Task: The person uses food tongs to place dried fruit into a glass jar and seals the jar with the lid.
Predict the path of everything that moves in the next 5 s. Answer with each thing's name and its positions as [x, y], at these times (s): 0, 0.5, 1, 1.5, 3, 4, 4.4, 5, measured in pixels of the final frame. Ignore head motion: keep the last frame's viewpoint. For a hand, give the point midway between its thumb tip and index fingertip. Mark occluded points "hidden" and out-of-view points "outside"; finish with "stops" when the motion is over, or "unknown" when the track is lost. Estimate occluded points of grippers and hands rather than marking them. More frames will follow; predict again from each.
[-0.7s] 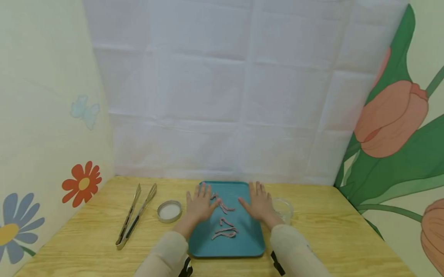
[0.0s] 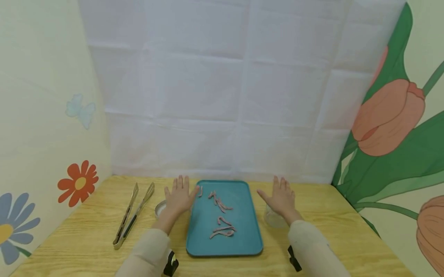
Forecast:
metal food tongs: [133, 213] [133, 213] [133, 213] [136, 208] [143, 201] [171, 198] [180, 202] [185, 202]
left hand: [184, 181] [159, 182] [143, 193] [129, 210] [134, 208] [163, 201] [173, 206] [176, 209]
right hand: [260, 183] [270, 194] [272, 201] [272, 206] [271, 209] stops

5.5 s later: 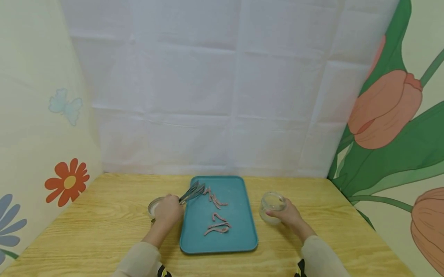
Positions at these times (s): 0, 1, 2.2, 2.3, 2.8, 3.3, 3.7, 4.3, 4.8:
metal food tongs: [182, 200] [180, 199] [204, 193] [206, 193] [222, 198] [236, 205] [240, 208] [242, 208] [236, 205]
short pink dried fruit strip: hidden [196, 188] [226, 176] [228, 177] [246, 183] [259, 191] [264, 196] hidden hidden
left hand: [171, 207] [171, 208] [198, 196] [200, 196] [215, 202] [228, 209] [233, 213] [234, 212] [228, 209]

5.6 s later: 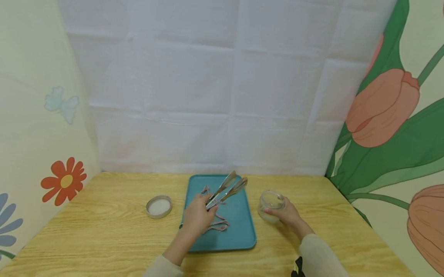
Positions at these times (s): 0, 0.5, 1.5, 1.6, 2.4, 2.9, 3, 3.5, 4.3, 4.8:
metal food tongs: [214, 200] [194, 196] [185, 201] [185, 201] [184, 203] [182, 204] [182, 204] [183, 201] [194, 195] [211, 193]
pink dried fruit strip: [205, 190] [205, 190] [205, 190] [205, 190] [205, 190] [204, 189] [204, 189] [206, 185] [218, 176] [238, 175]
left hand: [207, 202] [187, 198] [176, 205] [176, 206] [174, 209] [172, 211] [172, 211] [174, 206] [187, 199] [205, 196]

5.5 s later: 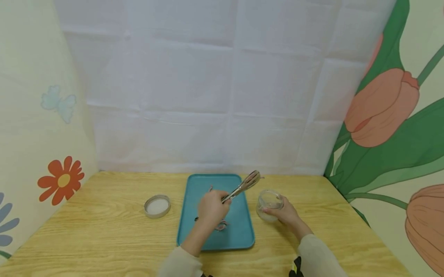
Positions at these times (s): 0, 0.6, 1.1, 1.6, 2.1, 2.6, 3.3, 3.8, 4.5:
metal food tongs: [231, 195] [241, 204] [244, 207] [243, 206] [235, 202] [221, 195] [205, 191] [197, 194] [194, 198]
pink dried fruit strip: [259, 178] [269, 187] [271, 191] hidden hidden hidden hidden hidden hidden
left hand: [224, 198] [234, 206] [237, 208] [236, 209] [229, 206] [215, 198] [198, 195] [189, 199] [185, 202]

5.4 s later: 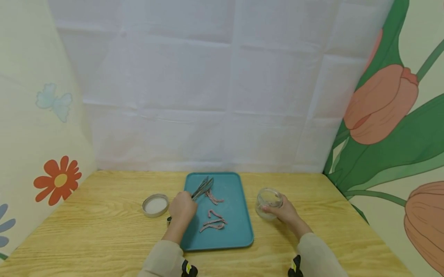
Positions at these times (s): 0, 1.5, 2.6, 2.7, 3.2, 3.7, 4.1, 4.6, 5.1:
metal food tongs: [193, 198] [194, 197] [198, 190] [198, 190] [207, 187] [221, 188] [230, 190] [241, 194] [248, 200]
pink dried fruit strip: [210, 198] [209, 193] [212, 182] [212, 181] [222, 174] [237, 174] [247, 177] [257, 183] [265, 189]
left hand: [184, 203] [184, 205] [190, 194] [191, 194] [200, 190] [214, 191] [223, 193] [234, 198] [241, 203]

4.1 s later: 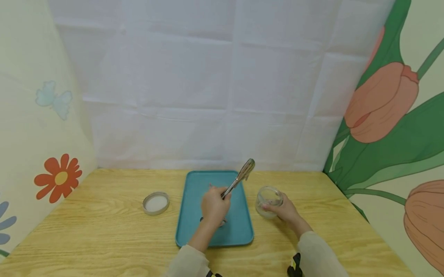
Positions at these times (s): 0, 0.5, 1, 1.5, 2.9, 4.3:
metal food tongs: [230, 189] [241, 192] [248, 198] [250, 201] [236, 198] [200, 195]
pink dried fruit strip: [247, 175] [257, 181] [265, 187] [267, 192] hidden hidden
left hand: [223, 191] [234, 196] [241, 201] [243, 204] [229, 200] [192, 199]

